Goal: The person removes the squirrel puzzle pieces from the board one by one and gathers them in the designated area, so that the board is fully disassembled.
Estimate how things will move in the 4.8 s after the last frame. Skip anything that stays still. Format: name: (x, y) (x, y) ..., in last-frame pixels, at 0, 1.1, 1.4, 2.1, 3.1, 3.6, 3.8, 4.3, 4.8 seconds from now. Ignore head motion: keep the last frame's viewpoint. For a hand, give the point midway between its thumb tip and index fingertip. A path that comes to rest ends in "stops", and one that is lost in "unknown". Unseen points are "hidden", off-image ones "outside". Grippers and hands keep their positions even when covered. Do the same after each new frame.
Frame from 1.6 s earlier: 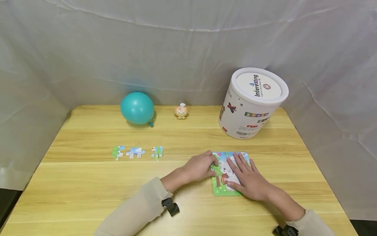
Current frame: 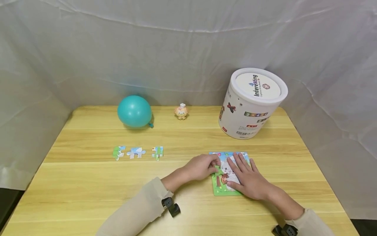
puzzle piece with green tree and squirrel cheek: (222, 170) (223, 170) (220, 169) (202, 160) (149, 165) (120, 169) (115, 171) stops
left hand: (220, 168) (220, 164) (218, 160) (199, 155) (145, 159) (118, 163) (113, 164) stops

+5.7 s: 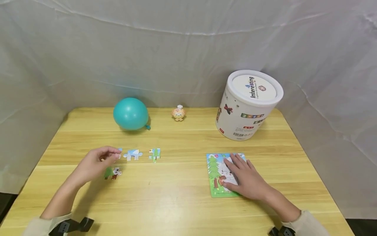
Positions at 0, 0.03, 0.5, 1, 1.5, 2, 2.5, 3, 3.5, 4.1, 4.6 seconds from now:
left hand: (122, 155) (123, 154) (168, 148) (215, 162) (224, 169) (225, 170) (225, 170) (226, 170) (227, 169) (226, 167) (223, 166)
right hand: (225, 171) (225, 171) (230, 168) (234, 172) stops

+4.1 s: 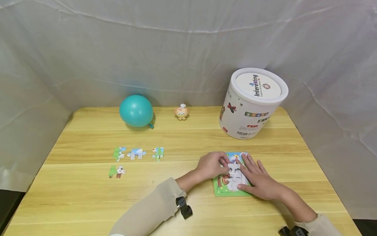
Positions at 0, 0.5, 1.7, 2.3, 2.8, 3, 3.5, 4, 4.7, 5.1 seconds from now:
puzzle piece with gray squirrel face: (234, 169) (232, 168) (188, 161) (163, 162) (140, 167) (134, 170) stops
left hand: (229, 167) (227, 165) (184, 158) (159, 159) (136, 164) (131, 167) (132, 168) (133, 167) (153, 163) (169, 163)

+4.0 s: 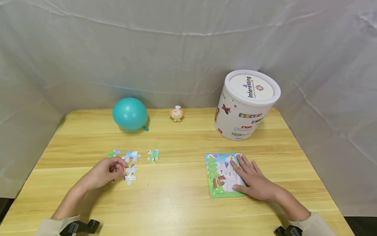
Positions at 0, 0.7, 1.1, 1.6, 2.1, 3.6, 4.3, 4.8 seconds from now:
puzzle piece with gray squirrel tail: hidden hidden hidden (241, 174) (241, 174) (241, 174) (240, 174) (226, 175)
left hand: (127, 170) (148, 165) (164, 165) (200, 163) (228, 171) (237, 171) (237, 168) (222, 169)
right hand: (232, 173) (232, 173) (233, 172) (242, 170) unknown

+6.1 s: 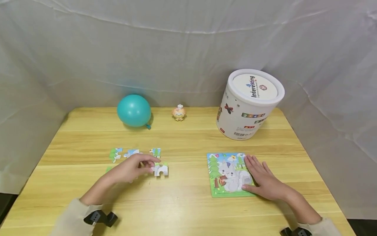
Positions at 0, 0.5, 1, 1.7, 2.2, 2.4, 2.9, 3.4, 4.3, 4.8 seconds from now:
green corner puzzle piece with brown log: (220, 186) (220, 186) (220, 186) (220, 186) (220, 186) (220, 186) (220, 186) (219, 185) (219, 183) (215, 177)
left hand: (157, 167) (151, 168) (151, 168) (175, 170) (206, 173) (214, 175) (217, 178) (217, 179) (218, 177) (212, 169)

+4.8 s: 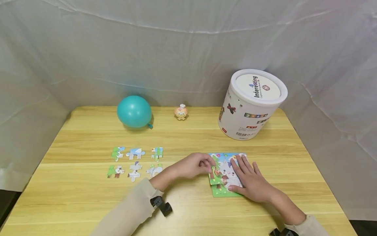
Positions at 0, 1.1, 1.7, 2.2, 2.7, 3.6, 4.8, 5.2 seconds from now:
green corner puzzle piece with brown log: (217, 176) (150, 176) (108, 195) stops
left hand: (214, 169) (147, 169) (108, 186) (106, 185) (107, 183) (116, 177) (193, 165) (213, 170)

